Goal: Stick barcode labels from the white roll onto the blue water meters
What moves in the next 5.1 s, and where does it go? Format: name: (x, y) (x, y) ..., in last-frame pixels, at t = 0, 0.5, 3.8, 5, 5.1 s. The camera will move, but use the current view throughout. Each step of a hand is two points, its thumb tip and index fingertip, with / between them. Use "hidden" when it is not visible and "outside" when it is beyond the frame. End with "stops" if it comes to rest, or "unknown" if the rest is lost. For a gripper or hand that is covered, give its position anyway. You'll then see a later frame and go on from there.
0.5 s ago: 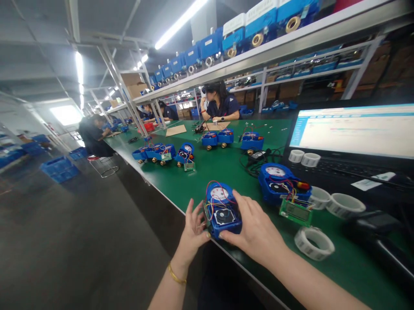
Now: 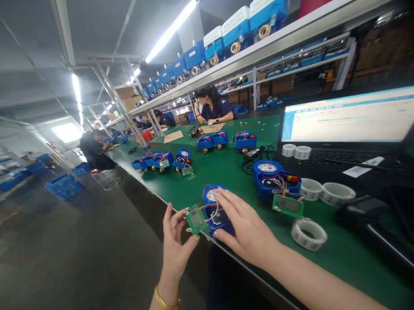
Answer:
blue water meter: (218, 212) (229, 211) stops
green circuit board with display: (197, 220) (223, 189) (218, 232) stops
left hand: (198, 229)/(172, 204) (223, 199)/(194, 176) (314, 245)/(312, 238) (299, 238)/(285, 224) (297, 237)/(283, 223)
right hand: (219, 227)/(216, 197) (231, 198)/(224, 206) (354, 262)/(346, 262) (358, 255)/(366, 270) (359, 251)/(366, 268)

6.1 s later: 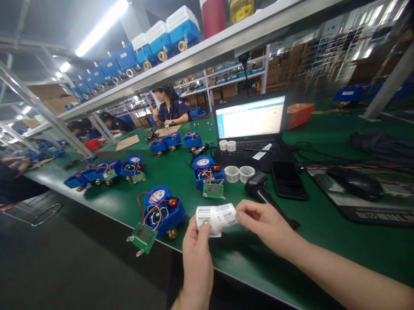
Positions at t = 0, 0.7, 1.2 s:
left hand: (207, 219)/(205, 208) (220, 224)/(215, 212) (212, 221)/(208, 209)

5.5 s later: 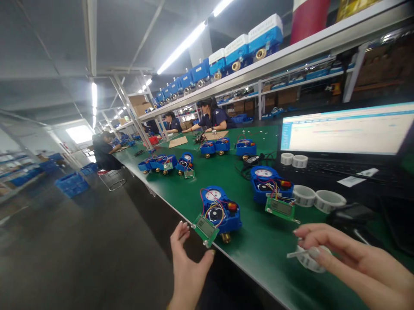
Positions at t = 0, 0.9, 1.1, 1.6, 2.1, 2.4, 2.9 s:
blue water meter: (221, 212) (219, 215) (220, 214) (226, 218) stops
green circuit board with display: (206, 230) (195, 216) (196, 216) (201, 225) (202, 223) (202, 223) hidden
small white barcode label: (296, 255) (235, 241) (235, 235) (234, 228) (236, 225) stops
left hand: (206, 247)/(184, 226) (208, 213)/(209, 209) (212, 215)/(213, 214) (216, 215)/(221, 215) stops
right hand: (304, 249)/(302, 251) (242, 237)/(242, 244) (244, 233)/(243, 238) (245, 224)/(243, 227) (246, 221)/(244, 225) stops

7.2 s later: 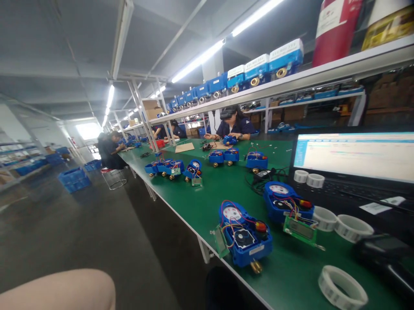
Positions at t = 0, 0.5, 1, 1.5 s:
white barcode label roll: (342, 288) (342, 288) (342, 288) (333, 282)

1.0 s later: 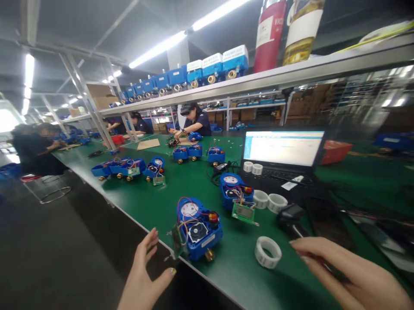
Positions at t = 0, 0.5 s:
left hand: (165, 260)/(152, 233) (180, 249)/(163, 224)
right hand: (298, 258)/(289, 249) (283, 254)/(273, 249)

